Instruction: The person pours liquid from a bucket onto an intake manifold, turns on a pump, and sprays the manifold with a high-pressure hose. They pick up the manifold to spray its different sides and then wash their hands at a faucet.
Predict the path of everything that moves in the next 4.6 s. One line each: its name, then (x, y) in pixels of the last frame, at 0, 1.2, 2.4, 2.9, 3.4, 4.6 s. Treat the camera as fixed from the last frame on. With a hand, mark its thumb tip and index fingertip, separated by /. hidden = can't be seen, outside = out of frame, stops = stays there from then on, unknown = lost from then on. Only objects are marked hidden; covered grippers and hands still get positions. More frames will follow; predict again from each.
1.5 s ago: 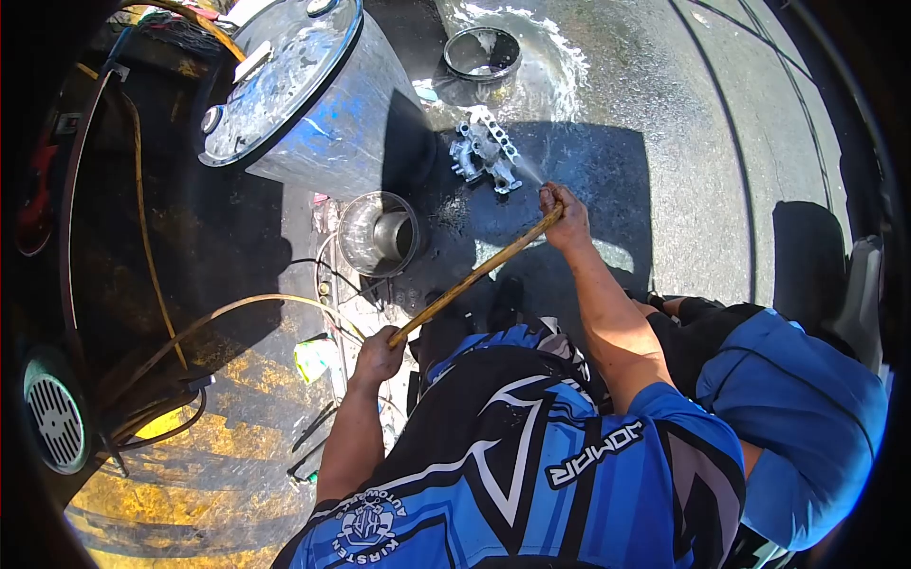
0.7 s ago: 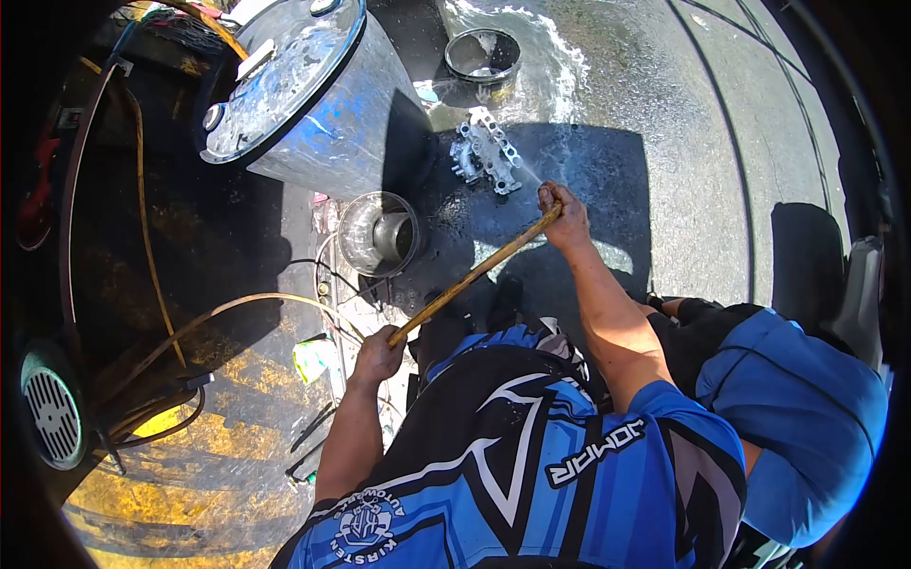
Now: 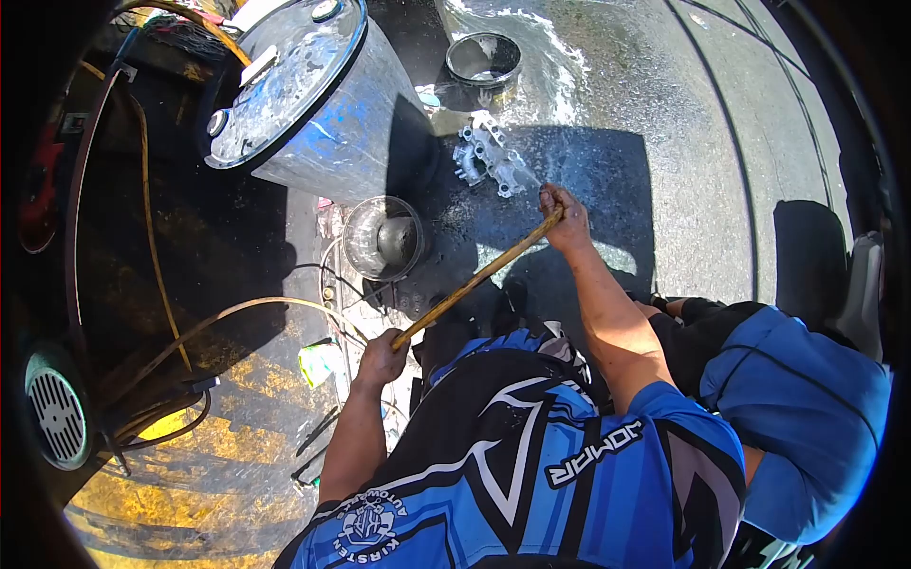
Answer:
yellow high-pressure hose with nozzle: (484, 273) (483, 270) (488, 267) (488, 262) (488, 258) (485, 248)
left hand: (407, 342)/(402, 339) (407, 341)/(403, 339) (412, 338)/(407, 336) (412, 336)/(407, 335) (412, 334)/(407, 332) (414, 323)/(407, 321)
right hand: (542, 194)/(546, 192) (538, 188)/(541, 184) (537, 180)/(541, 177) (535, 170)/(536, 161) (536, 169)/(535, 159) (535, 153)/(535, 151)

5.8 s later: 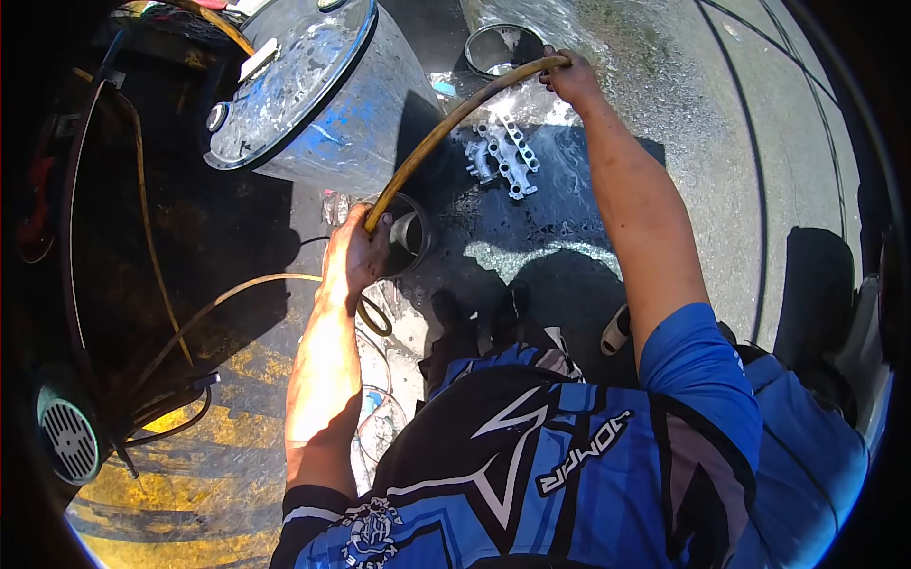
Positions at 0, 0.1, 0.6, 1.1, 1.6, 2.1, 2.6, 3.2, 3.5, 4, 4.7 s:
yellow high-pressure hose with nozzle: (453, 119) (452, 119) (453, 119) (455, 125) (454, 126) (453, 126) (455, 131) (455, 133) (457, 134) (458, 135) (461, 154)
left hand: (385, 217)/(372, 219) (385, 218)/(373, 218) (386, 218)/(374, 217) (388, 220)/(375, 220) (388, 221)/(373, 226) (387, 222)/(371, 228) (389, 225)/(374, 228) (388, 227)/(374, 229) (388, 227)/(375, 229) (390, 228)/(375, 230) (394, 237)/(380, 237)
right hand: (540, 50)/(549, 61) (541, 50)/(550, 61) (541, 51)/(550, 61) (545, 62)/(552, 77) (544, 62)/(552, 77) (547, 67)/(551, 83) (551, 77)/(554, 91) (551, 80)/(555, 91) (552, 81)/(556, 92) (554, 82)/(558, 95) (566, 104)/(569, 118)

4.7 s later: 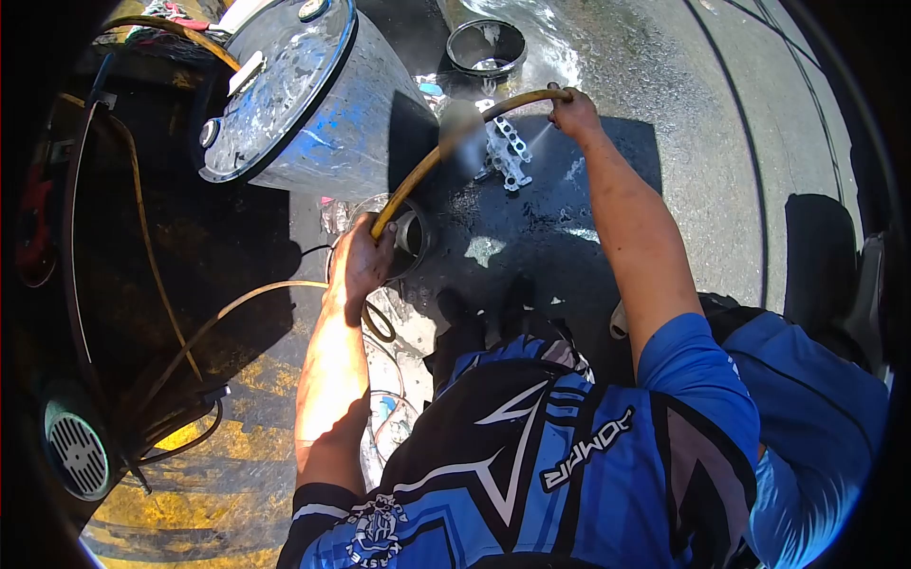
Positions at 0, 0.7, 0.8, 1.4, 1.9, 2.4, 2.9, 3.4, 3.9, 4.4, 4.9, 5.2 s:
yellow high-pressure hose with nozzle: (450, 142) (432, 205) (426, 223) (434, 277) (477, 235) (482, 226) (478, 222) (475, 216) (473, 212) (464, 206) stops
left hand: (391, 226)/(378, 229) (360, 289)/(353, 283) (356, 304)/(348, 297) (371, 345)/(367, 332) (419, 291)/(412, 306) (436, 263)/(424, 284) (435, 255)/(425, 275) (434, 249)/(425, 268) (432, 248)/(424, 267) (427, 241)/(420, 261) stops
right hand: (549, 86)/(554, 100) (529, 145)/(536, 157) (518, 158)/(526, 170) (506, 198)/(511, 206) (517, 179)/(523, 184) (506, 192)/(523, 187) (506, 188)/(516, 189) (503, 184)/(513, 183) (497, 178)/(507, 176) (489, 169)/(500, 165) stops

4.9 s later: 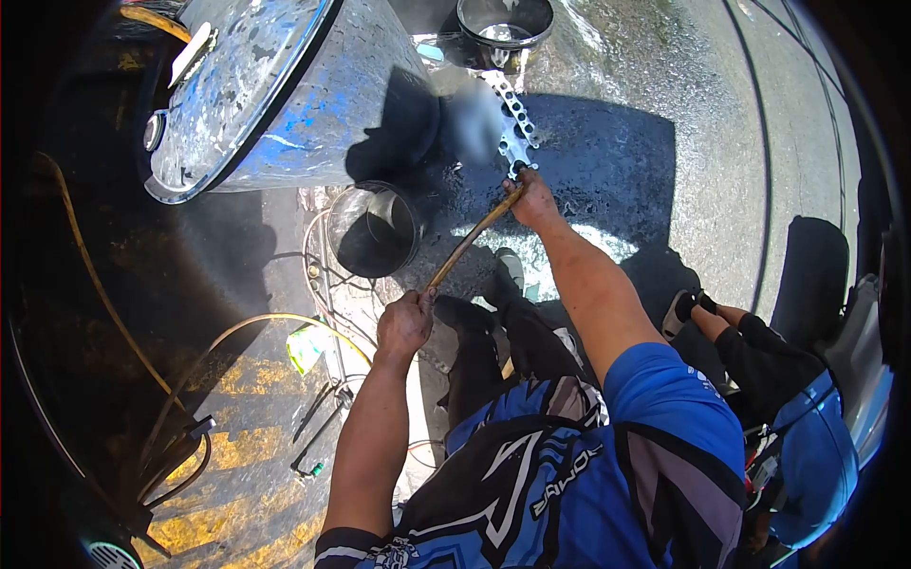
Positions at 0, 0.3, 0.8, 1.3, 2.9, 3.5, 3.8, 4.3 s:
yellow high-pressure hose with nozzle: (473, 235) (471, 234) (470, 231) (469, 222) (462, 203) (461, 203) (461, 203) (458, 196)
left hand: (430, 290)/(419, 308) (428, 288)/(416, 308) (426, 286)/(417, 302) (426, 281)/(417, 297) (419, 264)/(411, 283) stops
right hand: (506, 182)/(519, 177) (506, 180)/(516, 172) (503, 177)/(516, 170) (500, 168)/(512, 157) (490, 151)/(503, 140) (490, 151)/(504, 140) (491, 151)/(504, 139) (481, 139)/(496, 129)

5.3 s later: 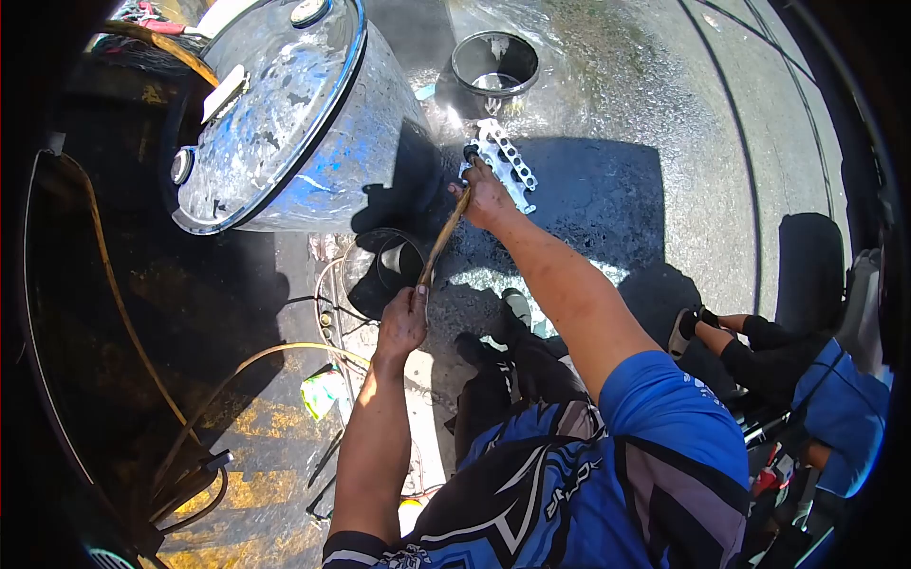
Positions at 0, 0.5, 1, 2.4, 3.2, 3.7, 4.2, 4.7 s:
yellow high-pressure hose with nozzle: (447, 230) (437, 190) (475, 89) (436, 94) (462, 113) (529, 181) (565, 349) (595, 314)
silver intake manifold: (498, 165) (498, 165) (498, 165) (479, 169) (476, 150) (476, 158) stops
left hand: (420, 287)/(418, 302) (407, 243)/(405, 261) (447, 128)/(437, 149) (433, 129)/(430, 145) (445, 138)/(439, 151) (507, 221)/(494, 228) (459, 421)/(448, 423) (482, 387)/(467, 398)
right hand: (451, 188)/(469, 172) (438, 153)/(460, 130) (522, 138)/(535, 123) (483, 193)/(490, 191) (484, 155)/(495, 142) (550, 149)/(556, 143) (655, 247)/(650, 247) (660, 245)/(659, 249)

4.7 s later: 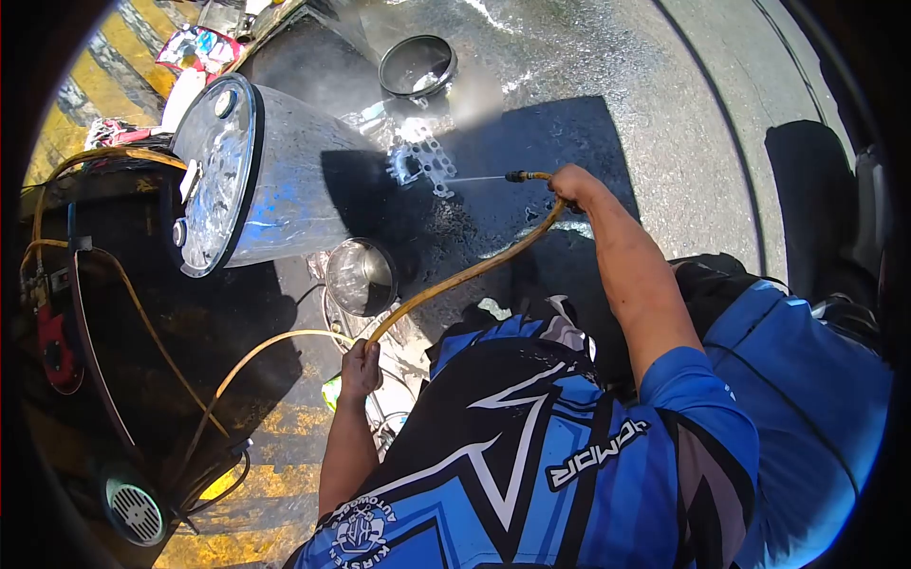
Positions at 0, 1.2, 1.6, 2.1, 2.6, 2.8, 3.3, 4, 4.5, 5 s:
yellow high-pressure hose with nozzle: (477, 267) (455, 268) (447, 268) (443, 256) (440, 254) stops
left hand: (377, 343)/(374, 354) (381, 366)/(382, 378) (383, 370)/(385, 382) (382, 366)/(385, 379) (382, 364)/(386, 379) (383, 364)/(387, 379) (381, 362)/(385, 377) stops
right hand: (551, 187)/(555, 191) (504, 180)/(505, 180) (490, 179)/(493, 179) (481, 167)/(484, 166) (478, 163)/(478, 162) (477, 162)/(478, 162) (475, 162)/(479, 162) (470, 152)/(472, 152) stops

